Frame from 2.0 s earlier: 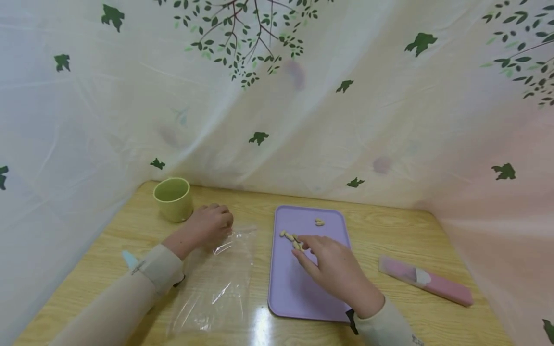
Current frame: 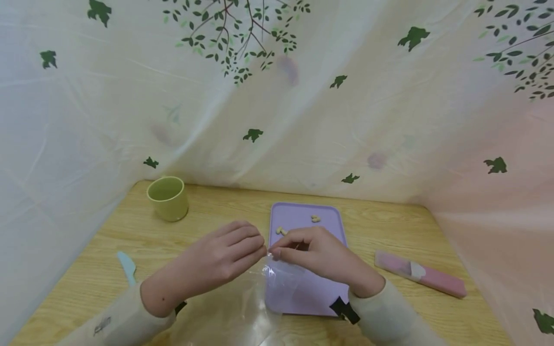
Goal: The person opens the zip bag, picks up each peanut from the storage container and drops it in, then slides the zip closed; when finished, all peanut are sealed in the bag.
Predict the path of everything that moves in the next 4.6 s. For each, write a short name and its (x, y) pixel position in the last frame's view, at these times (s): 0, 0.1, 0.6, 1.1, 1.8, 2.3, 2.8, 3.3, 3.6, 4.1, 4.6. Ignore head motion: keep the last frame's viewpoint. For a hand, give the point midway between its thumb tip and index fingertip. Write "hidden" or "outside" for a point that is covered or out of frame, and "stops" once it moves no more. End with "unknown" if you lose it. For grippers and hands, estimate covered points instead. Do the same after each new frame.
clear plastic zip bag: (244, 298) (244, 298) (243, 291) (244, 284) (250, 280) (258, 261) (259, 245) (244, 262) (251, 267) (252, 262) (246, 247)
left hand: (261, 247) (261, 247) (260, 249) (264, 250) (263, 253) (254, 251) (242, 238) (244, 243) (253, 250) (252, 256) (249, 229)
right hand: (272, 254) (273, 255) (275, 262) (277, 258) (280, 249) (296, 230) (310, 222) (287, 227) (277, 231) (287, 227) (284, 230)

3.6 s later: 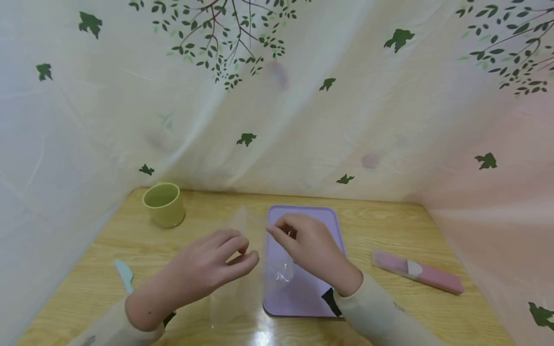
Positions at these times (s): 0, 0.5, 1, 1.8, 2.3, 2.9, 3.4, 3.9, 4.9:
clear plastic zip bag: (246, 269) (246, 265) (241, 250) (239, 249) (237, 251) (237, 255) stops
left hand: (246, 252) (245, 259) (242, 232) (241, 243) (242, 255) (241, 236) (243, 236) (245, 233) (248, 234)
right hand: (271, 233) (281, 229) (278, 232) (275, 237) (280, 240) (309, 212) (321, 229) (321, 240) (317, 231)

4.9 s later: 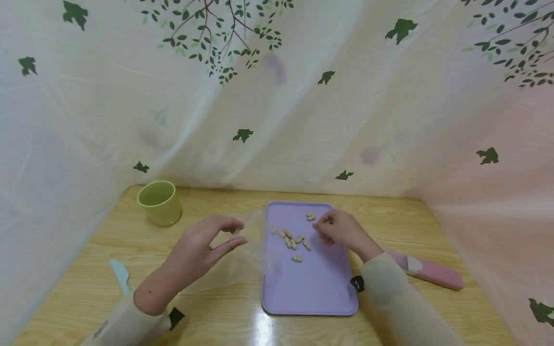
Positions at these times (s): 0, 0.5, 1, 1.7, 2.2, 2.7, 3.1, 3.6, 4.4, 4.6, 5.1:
clear plastic zip bag: (234, 257) (232, 258) (231, 259) (233, 259) (233, 259) (234, 260) (233, 260) (233, 260) (230, 239) (231, 237) (233, 235)
peanut in shell: (316, 228) (288, 233) (274, 242) hidden hidden hidden hidden hidden hidden hidden hidden
peanut in shell: (311, 219) (311, 219) (311, 219) (311, 219) (311, 219) (311, 219) (311, 219) (310, 219) (311, 222) (310, 219) (290, 213)
left hand: (245, 234) (245, 235) (245, 235) (245, 236) (247, 237) (248, 237) (246, 237) (245, 236) (243, 217) (245, 213) (249, 210)
right hand: (316, 229) (289, 231) (275, 241) (310, 206) (314, 208) (315, 216) (312, 221) (311, 222) (313, 224) (312, 222) (291, 216)

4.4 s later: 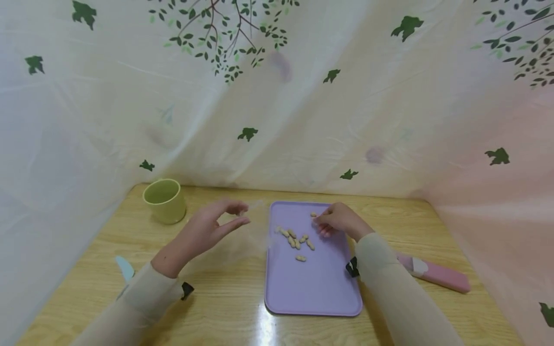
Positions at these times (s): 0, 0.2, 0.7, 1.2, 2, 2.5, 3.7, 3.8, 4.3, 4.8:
peanut in shell: (315, 221) (314, 219) (294, 212) (271, 217) hidden hidden hidden hidden hidden hidden
peanut in shell: (301, 259) (301, 259) (301, 259) (301, 259) (301, 259) (301, 259) (298, 260) (298, 260) (300, 255) (296, 234)
right hand: (317, 224) (316, 222) (295, 215) (272, 221) (276, 217) (300, 213) (301, 262) (301, 263) (302, 260) (297, 233)

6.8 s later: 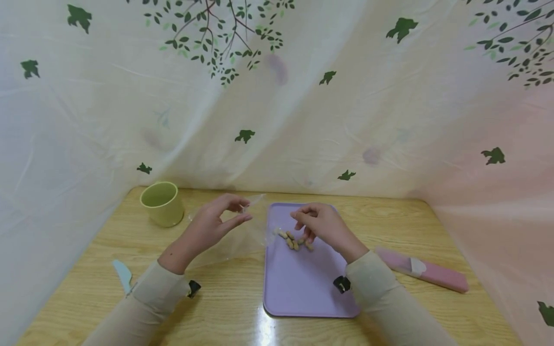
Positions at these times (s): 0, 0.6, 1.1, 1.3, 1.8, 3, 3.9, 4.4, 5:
peanut in shell: (309, 246) (309, 246) (309, 246) (306, 246) (306, 245) (287, 216) (279, 221) hidden hidden
right hand: (292, 217) (304, 222) (311, 246) (308, 249) (308, 247) (289, 216) (280, 222) (288, 212) (305, 205)

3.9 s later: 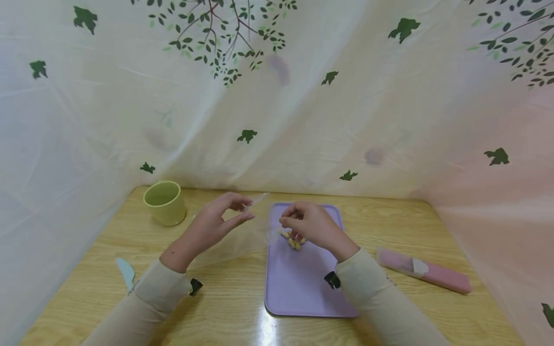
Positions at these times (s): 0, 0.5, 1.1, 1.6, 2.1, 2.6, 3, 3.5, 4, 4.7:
peanut in shell: (303, 241) (303, 241) (303, 241) (303, 241) (302, 241) (304, 236) (303, 227) (292, 216) (278, 219) hidden
right hand: (281, 222) (290, 212) (306, 205) (308, 232) (305, 241) (307, 237) (308, 226) (295, 216) (280, 218) (280, 221)

